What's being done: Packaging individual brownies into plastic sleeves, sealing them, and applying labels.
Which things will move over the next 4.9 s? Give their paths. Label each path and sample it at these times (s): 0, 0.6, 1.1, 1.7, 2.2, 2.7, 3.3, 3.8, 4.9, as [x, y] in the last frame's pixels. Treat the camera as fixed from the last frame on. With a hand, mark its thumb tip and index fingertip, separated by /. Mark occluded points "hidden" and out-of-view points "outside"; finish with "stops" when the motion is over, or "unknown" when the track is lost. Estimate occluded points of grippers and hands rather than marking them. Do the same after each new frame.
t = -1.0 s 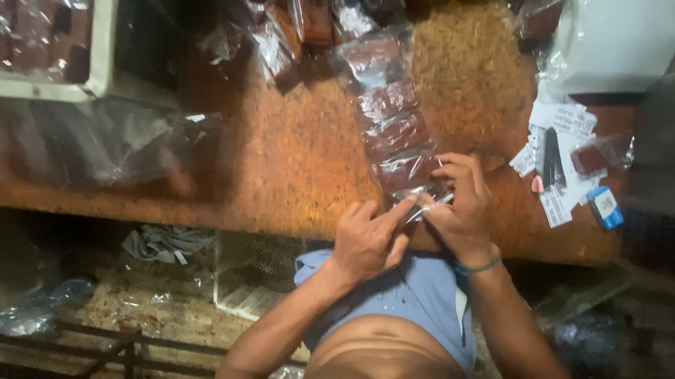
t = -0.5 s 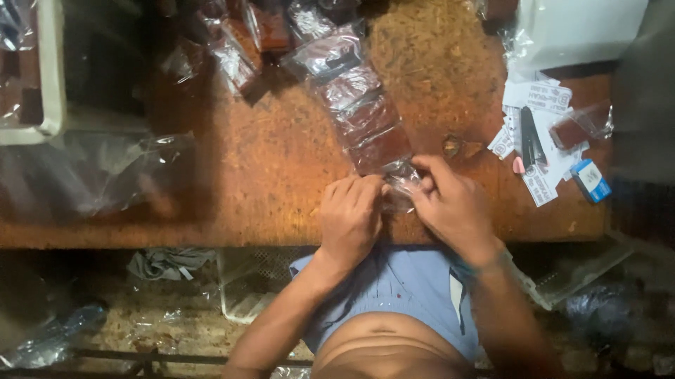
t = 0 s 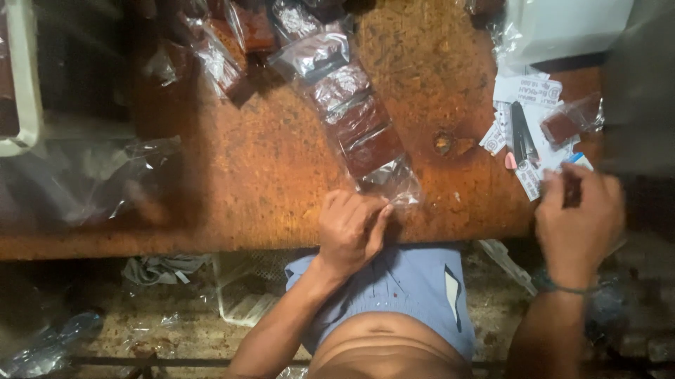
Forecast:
clear plastic sleeve of brownies: [350, 114] [351, 112] [349, 118] [352, 123] [355, 125] [356, 127] [365, 140] [368, 137] [356, 116]
white printed paper label: [541, 91] [541, 91] [538, 89] [415, 234] [392, 179] [375, 161] [369, 140] [369, 135] [360, 120]
left hand: [390, 205]/[385, 207] [391, 207]/[385, 212] [388, 208]/[384, 211] [405, 221]/[401, 217] [414, 231]/[408, 216] [406, 236]/[404, 232] [335, 101]/[307, 59] [338, 87]/[322, 66] [399, 212]/[405, 197]
right hand: [549, 174]/[563, 164] [567, 98]/[571, 80] [572, 95]/[575, 74] [422, 234]/[423, 225] [409, 184]/[411, 185] [385, 163]/[418, 133] [383, 145]/[404, 142] [381, 156]/[402, 136] [400, 169]/[405, 145]

